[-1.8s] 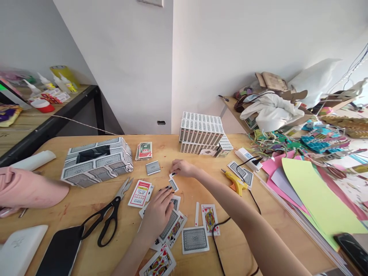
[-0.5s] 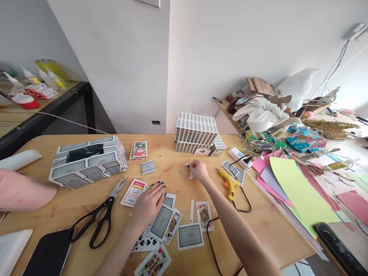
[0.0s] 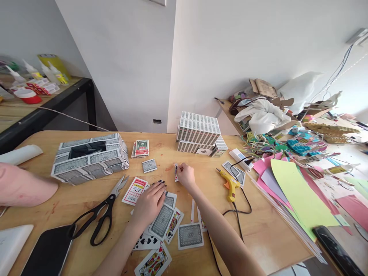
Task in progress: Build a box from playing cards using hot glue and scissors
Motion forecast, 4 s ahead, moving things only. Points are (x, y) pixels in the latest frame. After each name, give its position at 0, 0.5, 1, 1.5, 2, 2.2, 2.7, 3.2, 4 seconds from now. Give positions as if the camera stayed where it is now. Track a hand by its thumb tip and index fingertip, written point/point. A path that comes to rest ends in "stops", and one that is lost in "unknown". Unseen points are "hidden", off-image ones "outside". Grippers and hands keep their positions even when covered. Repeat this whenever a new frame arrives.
wide strip cut from a face card: (177, 172) (178, 170) (172, 181) (178, 188) (175, 164) (188, 181) (171, 163) (197, 179) (178, 169)
left hand: (165, 194)/(169, 188) (163, 193)/(167, 188) (167, 188)/(173, 183) (165, 188)/(168, 183) (156, 191)/(158, 188) (155, 192)/(157, 188) (153, 191)/(154, 187) stops
right hand: (180, 169)/(178, 172) (178, 170)/(178, 173) (176, 187)/(172, 186) (185, 195)/(180, 193) (184, 166)/(177, 167) (195, 181)/(189, 183) (180, 163)/(175, 166) (204, 179)/(198, 182) (182, 170)/(182, 173)

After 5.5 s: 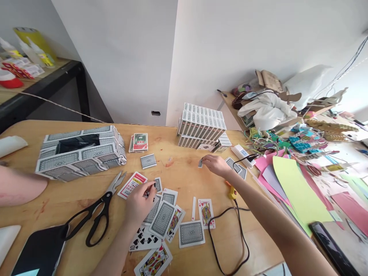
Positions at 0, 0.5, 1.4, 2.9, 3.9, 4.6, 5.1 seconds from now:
wide strip cut from a face card: (201, 163) (174, 157) (181, 166) (161, 146) hidden (166, 155) (170, 170)
right hand: (208, 162)/(202, 165) (181, 155)/(180, 159) (186, 167)/(185, 170) (167, 149)/(165, 151) (168, 143)/(164, 143) (169, 158)/(165, 156) (170, 159)/(167, 157)

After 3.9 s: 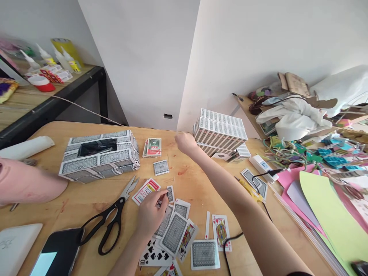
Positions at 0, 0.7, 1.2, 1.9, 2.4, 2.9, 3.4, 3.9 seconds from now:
wide strip cut from a face card: hidden (179, 162) (182, 179) (178, 160) (173, 163) (173, 166) (173, 169) (173, 173)
left hand: (166, 197)/(168, 193) (166, 197)/(168, 193) (166, 197)/(168, 193) (167, 197)/(170, 193) (170, 180)/(166, 171) (163, 180)/(165, 176) (164, 180)/(166, 176) (170, 173)/(172, 168)
right hand: (181, 149)/(177, 149) (182, 165)/(178, 163) (183, 167)/(180, 164) (180, 158)/(176, 159) (175, 157)/(172, 157) (175, 137)/(175, 134) (176, 134)/(175, 132) (179, 171)/(175, 170)

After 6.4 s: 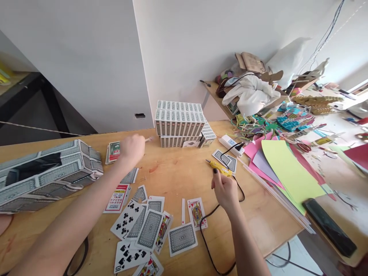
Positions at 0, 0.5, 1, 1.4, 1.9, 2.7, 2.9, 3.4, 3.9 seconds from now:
wide strip cut from a face card: (148, 140) (183, 202) (163, 169) (153, 152) (154, 178) (164, 177) stops
thin white card strip: (183, 212) (183, 212) (183, 212) (183, 212) (183, 212) (183, 212) (183, 212) (185, 208) (168, 188)
trimmed queen of hearts card: (197, 213) (197, 213) (197, 213) (197, 213) (197, 213) (197, 213) (197, 213) (201, 205) (193, 198)
left hand: (157, 157)/(152, 157) (174, 184)/(167, 184) (157, 172)/(157, 173) (151, 158)/(153, 160) (144, 183)/(148, 181) (187, 183)/(191, 165) (162, 169)/(163, 156) (184, 208)/(184, 197) (163, 186)/(166, 180)
right hand: (214, 170)/(212, 189) (216, 172)/(206, 171) (178, 207)/(180, 190) (185, 196)/(185, 196) (224, 187)/(202, 181) (220, 171)/(193, 166) (195, 192)/(185, 184) (201, 206)/(203, 202) (201, 197)/(201, 199)

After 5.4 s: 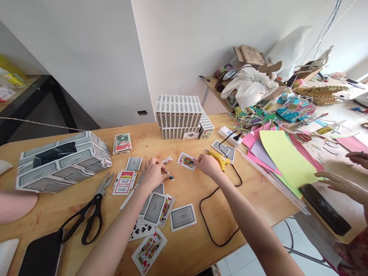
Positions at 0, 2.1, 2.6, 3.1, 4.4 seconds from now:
wide strip cut from a face card: (167, 161) (161, 173) hidden hidden hidden
thin white card strip: (169, 176) (162, 172) hidden hidden hidden
black clubs playing card: (127, 201) (127, 201) (127, 201) (127, 201) (142, 196)
gray-backed four of hearts card: (154, 208) (154, 208) (154, 208) (154, 208) (163, 192)
left hand: (169, 176)/(165, 173) (153, 173)/(155, 175) unknown
right hand: (194, 161)/(199, 164) (171, 174)/(169, 171) (184, 175)/(183, 178) (194, 166)/(191, 160) (169, 192)/(169, 187)

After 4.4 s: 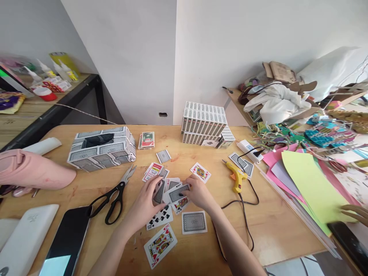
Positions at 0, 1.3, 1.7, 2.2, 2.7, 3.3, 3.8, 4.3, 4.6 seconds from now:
trimmed queen of hearts card: (201, 172) (201, 172) (201, 172) (200, 172) (200, 172) (200, 171) (200, 170) (183, 164) (194, 162)
square gray-backed card piece: (164, 156) (164, 156) (164, 156) (164, 156) (169, 151) (189, 151) stops
card with red and yellow printed text: (152, 172) (152, 172) (152, 172) (152, 172) (152, 172) (152, 172) (156, 176) (180, 172) (194, 171)
black clubs playing card: (159, 192) (177, 189) stops
gray-backed four of hearts card: (179, 192) (184, 200) stops
tiny card corner piece: hidden (159, 176) (172, 183) (199, 152) stops
left hand: (162, 202)/(162, 178) (159, 179)/(163, 172) (171, 187)/(173, 170) (159, 171)/(162, 167) (168, 155)/(168, 155) (175, 151)/(176, 145) (154, 176)/(153, 168) (173, 169)/(174, 169) (155, 225)/(160, 197)
right hand: (184, 193)/(184, 189) (190, 183)/(188, 181) (174, 182)/(174, 185) (204, 166)/(203, 162) (206, 176)/(204, 176) (204, 179)/(205, 170) (205, 172)/(203, 173) (189, 166)/(193, 166) (194, 186)/(195, 177)

